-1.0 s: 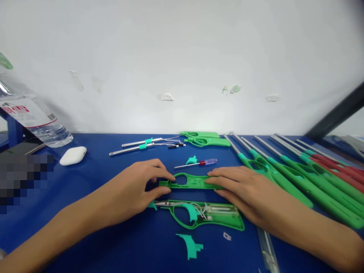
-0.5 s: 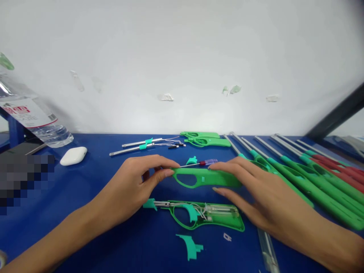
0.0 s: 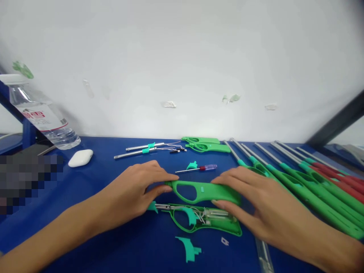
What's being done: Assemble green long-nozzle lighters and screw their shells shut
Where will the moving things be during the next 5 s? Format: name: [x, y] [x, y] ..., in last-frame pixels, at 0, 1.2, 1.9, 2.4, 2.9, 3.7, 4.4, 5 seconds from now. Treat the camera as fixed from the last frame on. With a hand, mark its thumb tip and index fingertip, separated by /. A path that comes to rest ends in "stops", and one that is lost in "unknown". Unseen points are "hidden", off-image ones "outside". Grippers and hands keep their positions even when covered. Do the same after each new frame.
green lighter cover shell half: [204, 192] [202, 216] [198, 199] [198, 199] [199, 199] [206, 190] [211, 209] [212, 211]
green long-nozzle lighter body: [200, 217] [198, 221] [194, 202] [195, 202] [195, 201] [203, 188] [206, 208] [207, 211]
left hand: [170, 184]/[181, 180] [167, 205]/[176, 212] [166, 195]/[176, 195] [166, 195]/[176, 195] [166, 194]/[175, 195] [166, 188]/[173, 171] [173, 203]/[173, 196] [166, 199]/[176, 194]
right hand: [219, 201]/[213, 187] [214, 225]/[213, 217] [212, 203]/[207, 192] [212, 204]/[207, 196] [212, 205]/[208, 196] [213, 193]/[209, 191] [216, 207]/[205, 204] [211, 208]/[206, 213]

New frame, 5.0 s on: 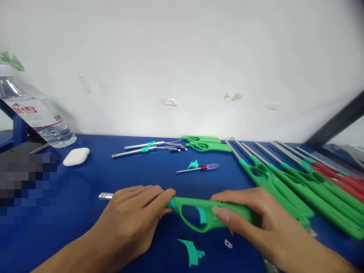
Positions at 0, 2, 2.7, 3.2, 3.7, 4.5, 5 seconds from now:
green lighter cover shell half: [215, 213] [257, 176] [229, 202] [203, 196] hidden hidden hidden
green long-nozzle lighter body: [210, 212] [248, 174] [223, 195] [197, 190] [200, 205] [186, 205] [180, 199]
left hand: [166, 200]/[177, 195] [151, 199]/[174, 204] [154, 196]/[178, 189] [160, 193]/[173, 189] [156, 196]/[180, 185] [164, 191]/[179, 183] [162, 187]/[174, 183]
right hand: [215, 210]/[209, 215] [279, 196]/[251, 160] [234, 231]/[212, 178] [225, 200]/[210, 187] [215, 211]/[210, 217] [229, 190]/[217, 185] [254, 215]/[249, 214]

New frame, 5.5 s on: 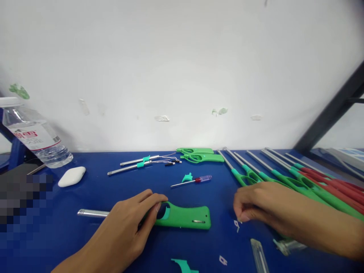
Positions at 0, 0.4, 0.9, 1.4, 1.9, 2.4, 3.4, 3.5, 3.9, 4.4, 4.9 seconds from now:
small screwdriver with red and purple handle: [196, 180] [196, 180] [196, 180] [196, 180] [196, 180] [195, 182] [232, 195] [229, 197] [231, 197] [229, 198] [224, 201]
left hand: [158, 205]/[167, 200] [162, 211]/[170, 201] [166, 225]/[174, 202] [167, 224]/[175, 201] [167, 223]/[175, 200] [167, 224]/[176, 201] [168, 223]/[177, 202] stops
right hand: [239, 212]/[242, 223] [218, 204]/[220, 214] [212, 211]/[214, 224] [212, 212]/[213, 224] [208, 220]/[212, 226] [213, 198]/[201, 182] [250, 179]/[245, 174] [249, 181]/[242, 178] [250, 181]/[244, 178] [249, 185]/[243, 182] [244, 191]/[232, 184]

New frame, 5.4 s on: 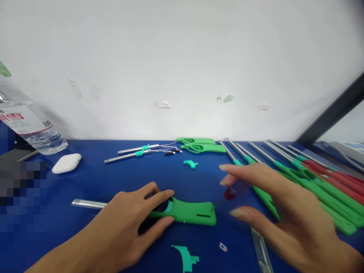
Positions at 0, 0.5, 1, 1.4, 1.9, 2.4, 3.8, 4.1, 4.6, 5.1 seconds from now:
small screwdriver with red and purple handle: [229, 195] [230, 186] [233, 194] [235, 195] [239, 194] [232, 198] [236, 197] [233, 198] [234, 199] [239, 205]
right hand: [232, 199]/[222, 171] [241, 183]/[227, 150] [237, 192]/[226, 173] [241, 188]/[229, 174] [244, 189]/[228, 171] [255, 180]/[238, 205] [246, 186]/[250, 192] [250, 177]/[231, 192] [242, 189]/[252, 192] [246, 192]/[271, 203]

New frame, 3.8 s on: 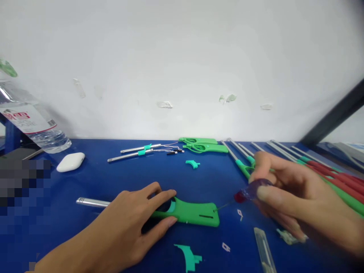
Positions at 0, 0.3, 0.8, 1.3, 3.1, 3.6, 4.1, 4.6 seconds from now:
green long-nozzle lighter body: [182, 212] [182, 212] [182, 212] [182, 212] [316, 194] hidden hidden hidden
small screwdriver with red and purple handle: [239, 197] [236, 198] [238, 200] [243, 206] [182, 167] stops
green shell half with teal tip: [206, 147] [206, 147] [206, 147] [206, 147] [206, 147] [206, 147] [205, 151] [202, 212]
green lighter base shell half: [205, 150] [205, 150] [205, 150] [205, 150] [205, 150] [205, 150] [203, 154] [199, 219]
left hand: [173, 214]/[179, 191] [172, 215]/[179, 192] [172, 215]/[179, 191] [172, 214]/[179, 192] [153, 187]/[163, 178] [137, 167]/[145, 164] [126, 160]/[134, 159] [125, 158]/[134, 156]
right hand: [250, 187]/[253, 193] [254, 177]/[234, 192] [246, 190]/[256, 193] [251, 192]/[276, 204] [339, 210]/[333, 201] [249, 161]/[243, 154] [210, 155]/[206, 147] [209, 219]/[206, 206]

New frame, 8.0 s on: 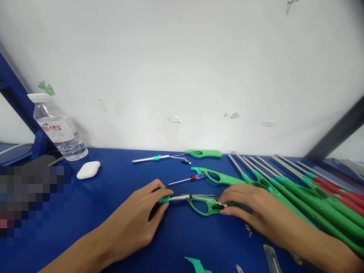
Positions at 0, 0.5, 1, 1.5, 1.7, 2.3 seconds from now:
metal nozzle tube with teal collar and wires: [166, 199] [167, 202] [167, 201] [167, 201] [167, 201] [170, 207]
left hand: [168, 199]/[178, 195] [166, 203]/[175, 203] [165, 201]/[173, 204] [171, 205]/[175, 204] [171, 204]/[175, 204] [176, 210]/[182, 210]
right hand: [222, 209]/[220, 209] [223, 209]/[218, 211] [224, 210]/[218, 207] [224, 213]/[217, 211] [224, 213]/[216, 211] [224, 226]/[215, 222]

